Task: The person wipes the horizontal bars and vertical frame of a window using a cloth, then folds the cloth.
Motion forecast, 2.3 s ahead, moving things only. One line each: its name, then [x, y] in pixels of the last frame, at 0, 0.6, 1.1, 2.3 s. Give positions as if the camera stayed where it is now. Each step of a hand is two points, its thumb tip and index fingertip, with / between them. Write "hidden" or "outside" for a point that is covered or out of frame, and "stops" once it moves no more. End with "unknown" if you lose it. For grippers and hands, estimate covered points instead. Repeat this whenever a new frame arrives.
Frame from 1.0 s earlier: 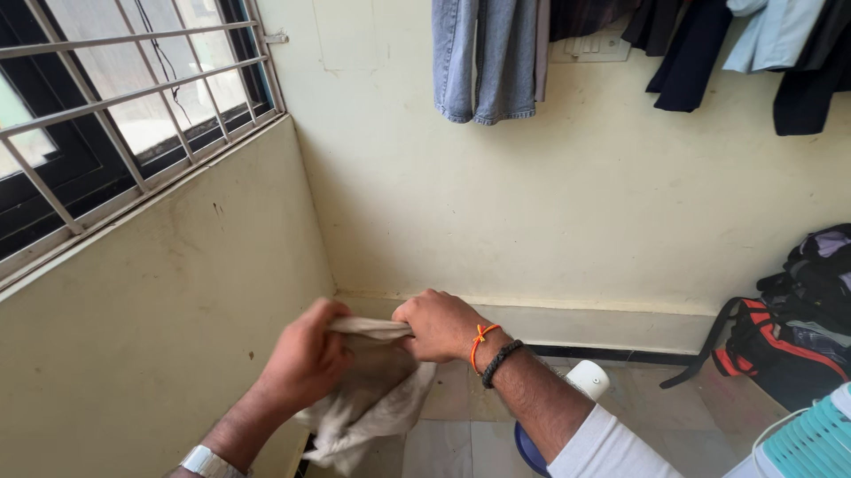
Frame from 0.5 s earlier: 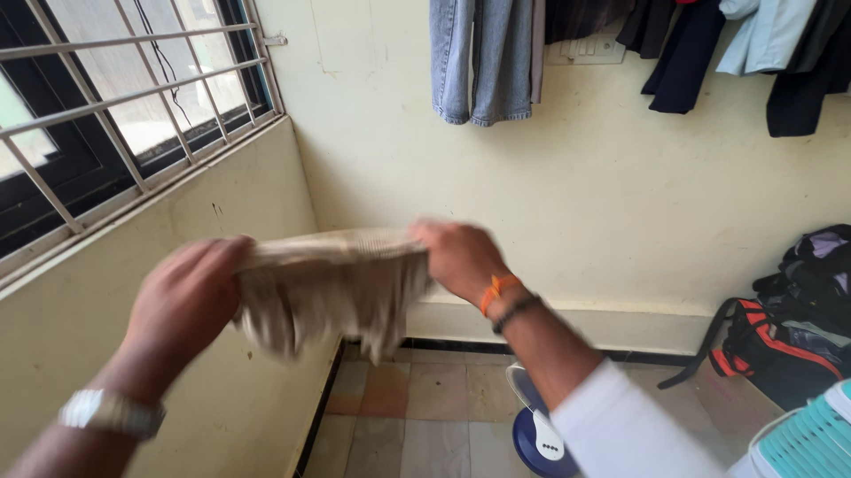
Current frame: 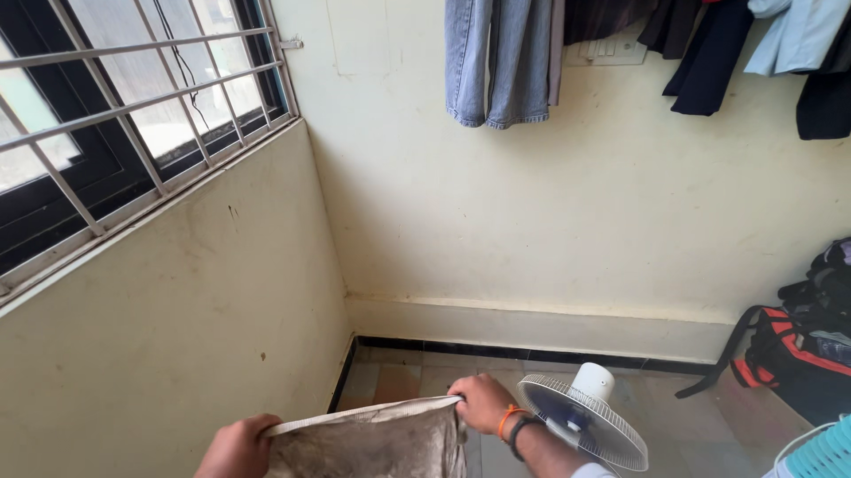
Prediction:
dirty beige cloth: [370, 446] [366, 400] [362, 388] [394, 424]
left hand: [266, 438]/[280, 426] [239, 391]/[236, 393] [227, 362]/[241, 371] [316, 398]/[314, 396]
right hand: [464, 404]/[450, 400] [482, 332]/[489, 340] [490, 332]/[489, 327] [456, 370]/[458, 375]

